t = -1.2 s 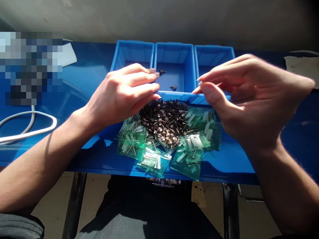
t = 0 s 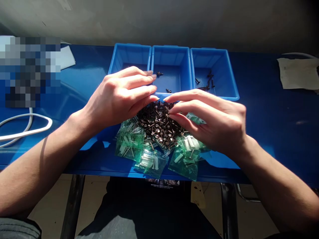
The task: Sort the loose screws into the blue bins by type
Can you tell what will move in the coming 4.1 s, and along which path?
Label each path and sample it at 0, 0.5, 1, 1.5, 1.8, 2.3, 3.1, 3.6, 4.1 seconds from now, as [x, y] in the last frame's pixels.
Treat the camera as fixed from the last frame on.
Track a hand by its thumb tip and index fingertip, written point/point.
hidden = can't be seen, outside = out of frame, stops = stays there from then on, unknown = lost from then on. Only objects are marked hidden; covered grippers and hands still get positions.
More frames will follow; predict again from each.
right hand: [173, 115]/[167, 120] [172, 120]/[172, 118] [176, 125]/[169, 123] [170, 130]/[172, 133] [174, 110]/[177, 114] [167, 121]/[161, 122] [183, 107]/[172, 80] [164, 132]/[164, 136] [164, 138]/[158, 137]

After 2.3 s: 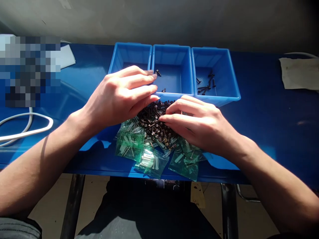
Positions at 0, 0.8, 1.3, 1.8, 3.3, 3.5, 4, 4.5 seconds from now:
right hand: [168, 121]/[162, 122] [184, 107]/[174, 80] [165, 132]/[165, 136] [164, 138]/[159, 137] [164, 139]/[166, 143] [164, 141]/[168, 145] [169, 130]/[165, 135] [188, 101]/[187, 68]

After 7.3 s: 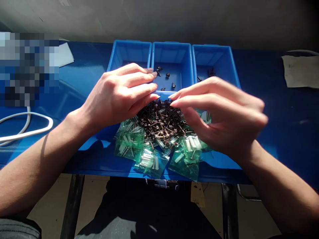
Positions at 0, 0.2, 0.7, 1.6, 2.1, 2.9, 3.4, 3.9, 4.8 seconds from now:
right hand: [181, 108]/[171, 109] [191, 94]/[188, 93] [197, 91]/[187, 83] [171, 118]/[163, 118] [169, 120]/[163, 126] [182, 100]/[183, 85] [166, 121]/[162, 122] [167, 118]/[158, 122] [171, 114]/[161, 118]

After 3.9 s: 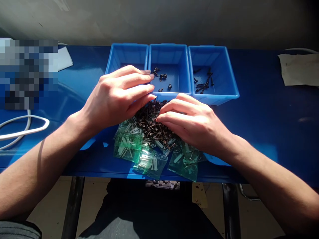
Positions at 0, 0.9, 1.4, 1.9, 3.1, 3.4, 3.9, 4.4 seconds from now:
right hand: [165, 118]/[156, 122] [169, 115]/[158, 119] [173, 110]/[161, 115] [171, 114]/[161, 118] [161, 125]/[159, 130] [167, 116]/[160, 122] [180, 106]/[162, 98] [162, 119]/[158, 117]

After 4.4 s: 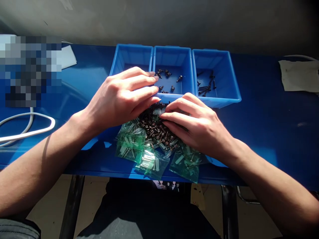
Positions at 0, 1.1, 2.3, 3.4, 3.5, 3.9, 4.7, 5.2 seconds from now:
right hand: [165, 121]/[160, 118] [184, 103]/[178, 82] [177, 115]/[170, 120] [168, 125]/[163, 127] [168, 124]/[163, 127] [178, 110]/[172, 110] [166, 126]/[163, 128] [165, 128]/[158, 126]

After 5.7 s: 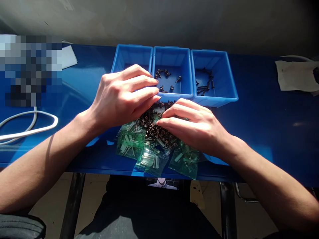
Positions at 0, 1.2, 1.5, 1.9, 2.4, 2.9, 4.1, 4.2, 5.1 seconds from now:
short wide-head screw: hidden hidden hidden hidden hidden hidden [188, 98] [180, 75] hidden
right hand: [165, 124]/[157, 128] [160, 136]/[161, 139] [161, 139]/[160, 142] [164, 135]/[159, 138] [164, 133]/[157, 135] [161, 135]/[158, 137] [184, 97]/[187, 92] [194, 88]/[190, 72] [166, 122]/[163, 120]

